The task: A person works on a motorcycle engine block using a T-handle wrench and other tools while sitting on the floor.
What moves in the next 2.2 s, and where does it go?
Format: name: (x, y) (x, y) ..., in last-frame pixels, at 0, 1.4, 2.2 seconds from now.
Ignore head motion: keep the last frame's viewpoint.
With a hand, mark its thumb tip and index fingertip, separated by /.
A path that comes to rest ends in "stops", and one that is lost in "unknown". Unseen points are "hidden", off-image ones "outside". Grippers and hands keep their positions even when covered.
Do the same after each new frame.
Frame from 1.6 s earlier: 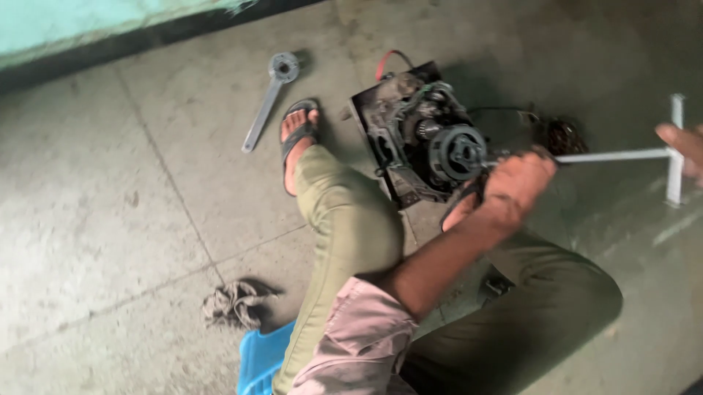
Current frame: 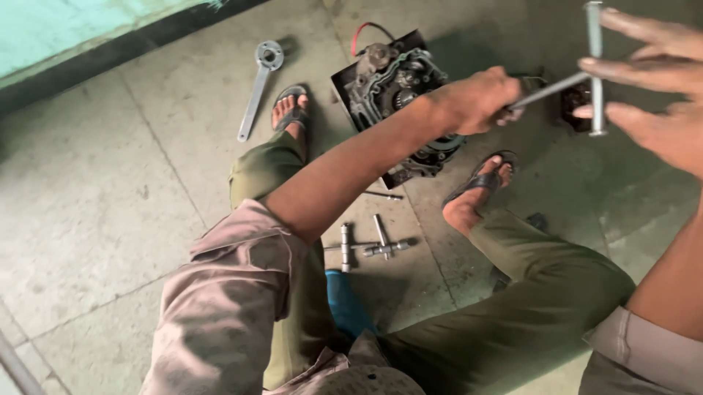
long silver T-handle wrench: (560, 86) (570, 93) (522, 112)
left hand: (498, 115)/(509, 109) (505, 124)/(516, 117) (449, 161)/(452, 100)

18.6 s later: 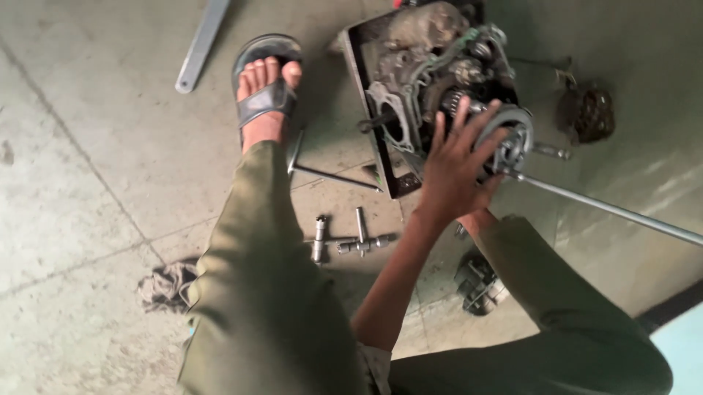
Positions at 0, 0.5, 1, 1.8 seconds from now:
long silver T-handle wrench: hidden hidden (595, 212) (608, 195)

